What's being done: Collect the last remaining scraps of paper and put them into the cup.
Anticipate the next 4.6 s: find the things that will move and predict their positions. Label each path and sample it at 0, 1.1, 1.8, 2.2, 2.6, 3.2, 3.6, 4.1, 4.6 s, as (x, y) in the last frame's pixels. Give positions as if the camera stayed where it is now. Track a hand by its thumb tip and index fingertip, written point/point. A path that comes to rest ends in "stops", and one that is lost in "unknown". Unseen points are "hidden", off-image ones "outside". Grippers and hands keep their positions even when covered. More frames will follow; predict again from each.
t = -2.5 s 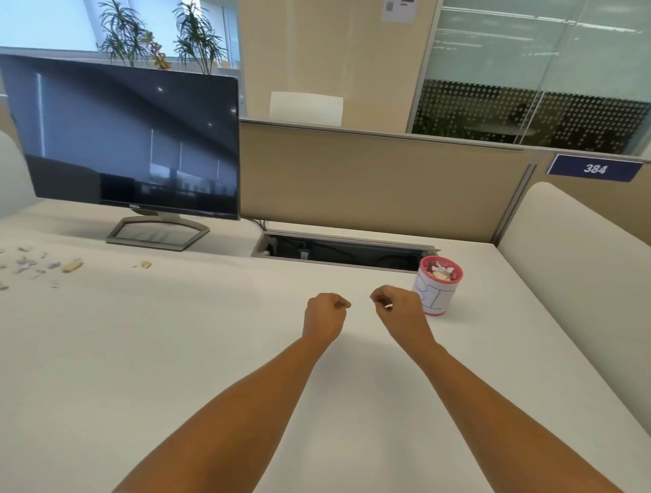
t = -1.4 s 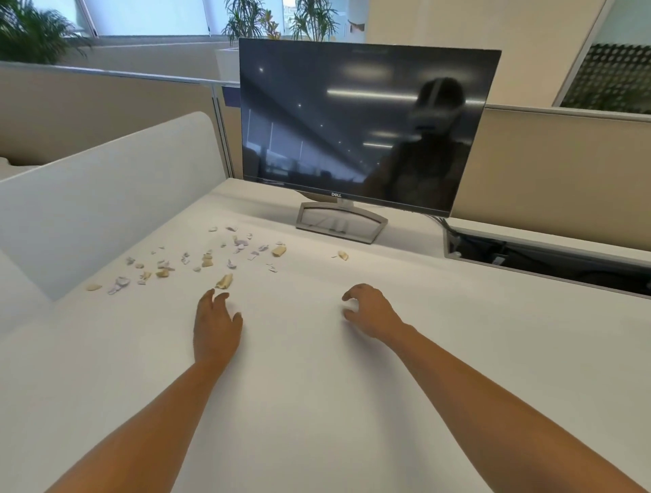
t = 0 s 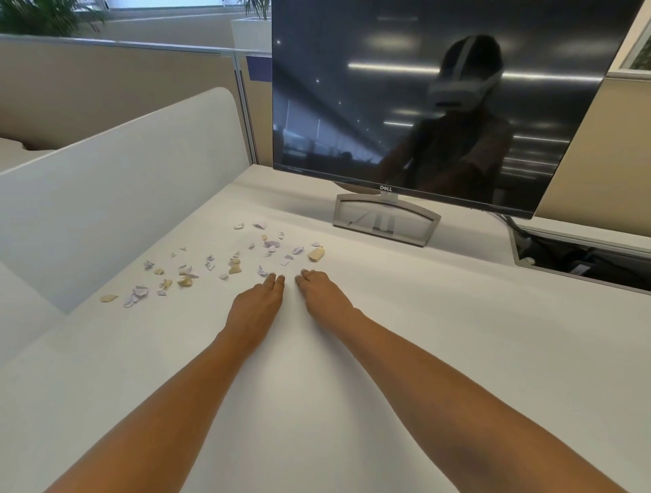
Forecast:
left hand: (273, 318)/(275, 282) (296, 349)/(307, 358) (555, 401)/(559, 387) outside outside outside outside outside (569, 422)/(576, 412)
right hand: (312, 287)/(300, 271) (416, 370)/(406, 373) outside outside outside outside outside outside outside

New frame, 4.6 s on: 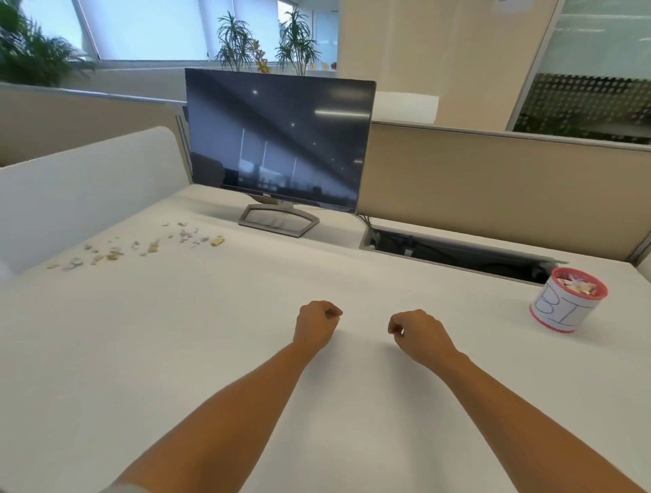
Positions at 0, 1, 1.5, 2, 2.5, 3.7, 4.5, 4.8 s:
left hand: (329, 320)/(340, 317) (183, 251)/(195, 234) (195, 246)/(209, 232) (183, 253)/(188, 258) (180, 284)/(185, 285) (486, 270)/(489, 276) (576, 270)/(575, 267) (559, 259)/(557, 255)
right hand: (404, 328)/(392, 329) (227, 268)/(229, 259) (211, 247)/(219, 231) (223, 255)/(215, 260) (247, 281)/(233, 283) (582, 273)/(569, 269) (606, 271)/(593, 263) (582, 278)/(571, 272)

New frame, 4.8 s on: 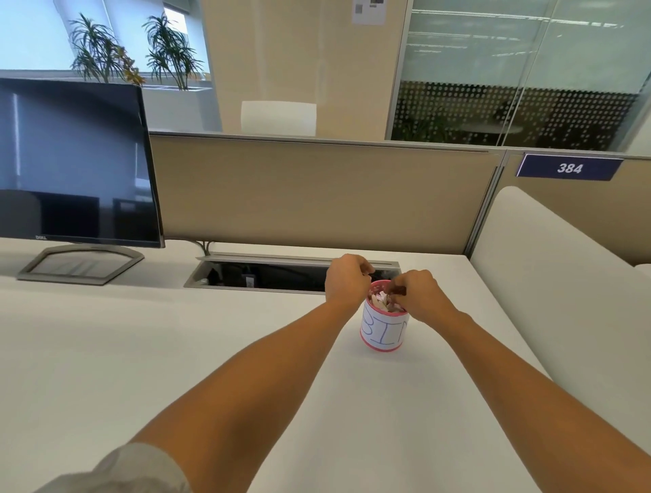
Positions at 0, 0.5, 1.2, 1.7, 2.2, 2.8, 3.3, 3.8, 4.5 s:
left hand: (367, 274)/(369, 269) (364, 290)/(365, 283) (359, 292)/(360, 281) (326, 336)/(331, 328) (239, 422)/(242, 392) outside outside outside outside
right hand: (390, 292)/(386, 285) (374, 294)/(379, 289) (381, 294)/(378, 286) (388, 289)/(380, 285) (287, 408)/(279, 394) (9, 439)/(19, 430) outside outside outside

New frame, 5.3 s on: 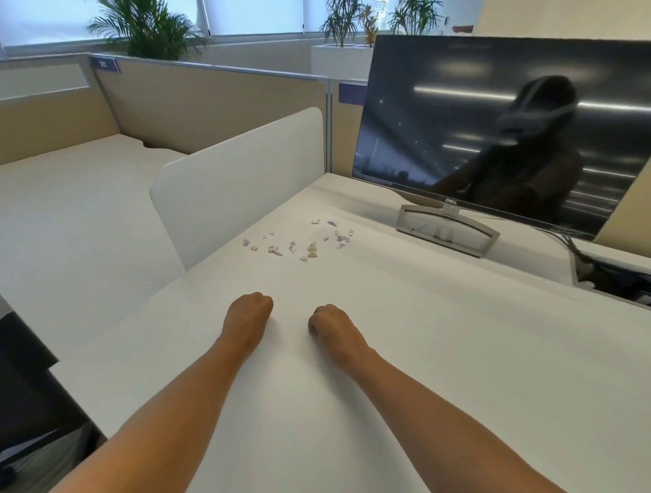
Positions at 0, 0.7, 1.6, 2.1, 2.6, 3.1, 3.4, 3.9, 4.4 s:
left hand: (251, 312)/(258, 313) (510, 386)/(525, 395) outside outside outside outside outside (484, 323)/(490, 320) (289, 266)/(288, 257)
right hand: (325, 327)/(317, 332) (619, 396)/(583, 383) outside outside outside outside outside (557, 336)/(540, 334) (367, 290)/(358, 289)

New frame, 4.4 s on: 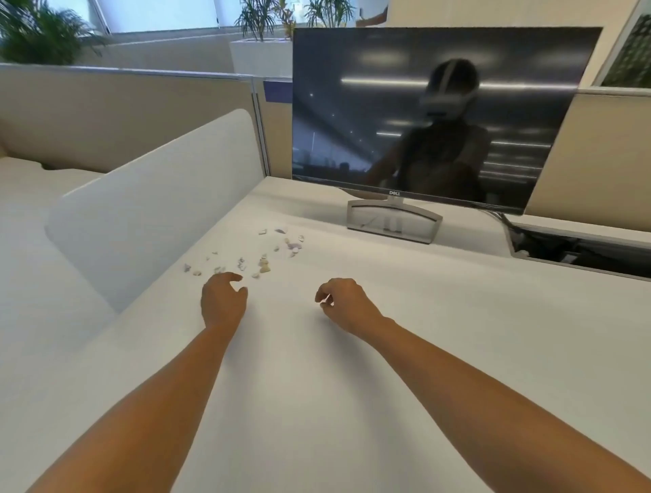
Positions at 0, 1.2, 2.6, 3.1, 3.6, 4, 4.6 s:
left hand: (241, 288)/(238, 278) (221, 278)/(229, 275) (585, 351)/(588, 346) outside outside outside outside
right hand: (328, 300)/(318, 299) (265, 288)/(259, 292) outside/(645, 364) outside outside outside outside

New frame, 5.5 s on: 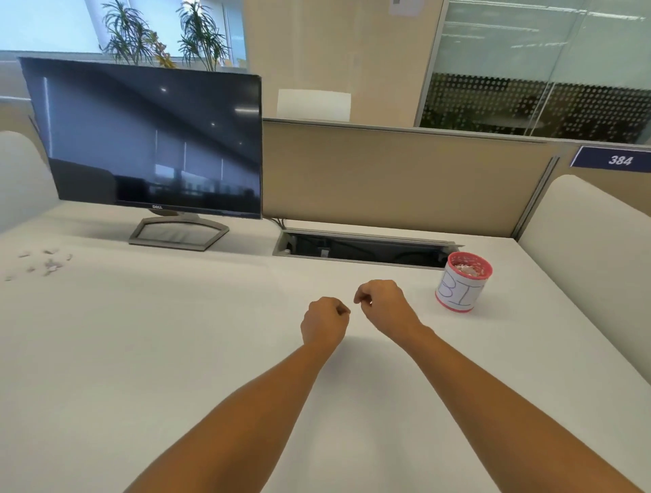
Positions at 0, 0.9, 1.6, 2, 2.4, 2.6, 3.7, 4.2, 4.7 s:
left hand: (340, 309)/(344, 308) outside outside outside outside outside (250, 297)/(259, 296) (416, 263)/(416, 263) (459, 252)/(459, 251)
right hand: (362, 296)/(353, 295) (74, 317)/(67, 323) (24, 287)/(47, 263) (17, 277)/(17, 263) (10, 291)/(12, 294) (20, 303)/(14, 310) (296, 303)/(291, 298) (451, 264)/(444, 261) (483, 250)/(474, 249)

